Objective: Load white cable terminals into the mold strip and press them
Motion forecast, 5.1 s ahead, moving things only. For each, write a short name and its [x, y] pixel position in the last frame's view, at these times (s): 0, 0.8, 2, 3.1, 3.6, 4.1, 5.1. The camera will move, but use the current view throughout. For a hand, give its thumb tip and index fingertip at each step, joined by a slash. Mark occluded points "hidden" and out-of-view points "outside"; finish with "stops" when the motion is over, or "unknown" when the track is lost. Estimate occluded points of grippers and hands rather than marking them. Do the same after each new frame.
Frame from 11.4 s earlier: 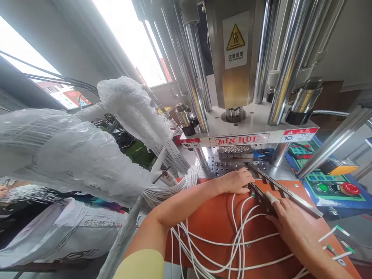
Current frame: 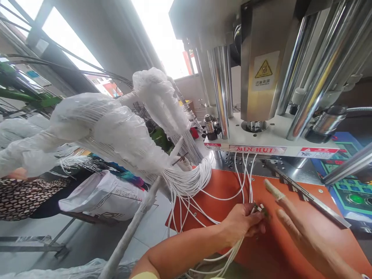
long metal mold strip: [306, 195] [296, 204] [294, 212] [292, 211] [291, 207] stops
bunch of white cables with terminals: [237, 242] [252, 234] [267, 238] [272, 237] [264, 227] [256, 223] [253, 229]
left hand: [268, 214]/[262, 220] [284, 235]/[283, 237] [287, 239]/[291, 237] [284, 232]/[291, 236] [292, 227]/[290, 229] [270, 211]/[274, 200] [279, 219]/[286, 219]
right hand: [275, 209]/[269, 184] [304, 223]/[295, 209] [295, 225]/[288, 212] [294, 228]/[287, 209] [291, 233]/[287, 206] [292, 225]/[292, 208] [292, 225]/[290, 208]

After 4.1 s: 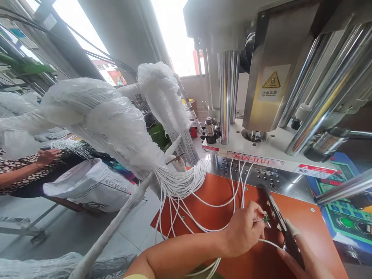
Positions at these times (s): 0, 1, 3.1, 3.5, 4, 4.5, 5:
bunch of white cables with terminals: [244, 236] [239, 243] [236, 238] [236, 236] [239, 230] stops
left hand: [260, 226]/[265, 215] [268, 235]/[275, 236] [261, 220]/[269, 226] [258, 216]/[269, 223] [262, 202]/[261, 194] [262, 208]/[264, 211] [261, 208]/[264, 211]
right hand: [281, 243]/[282, 224] [280, 244]/[280, 224] [279, 244]/[278, 219] stops

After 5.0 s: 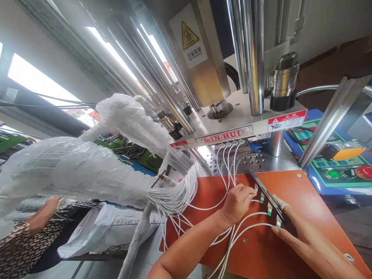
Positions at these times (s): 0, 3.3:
bunch of white cables with terminals: [239, 222] [244, 200]
left hand: [253, 193]/[257, 195] [225, 155]/[232, 155]

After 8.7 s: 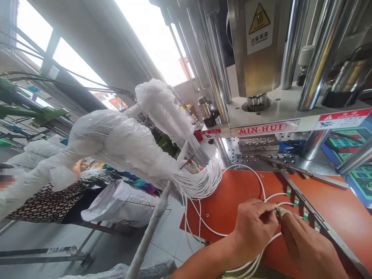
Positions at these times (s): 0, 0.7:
left hand: [273, 213]/[285, 217] [271, 213]/[282, 205]

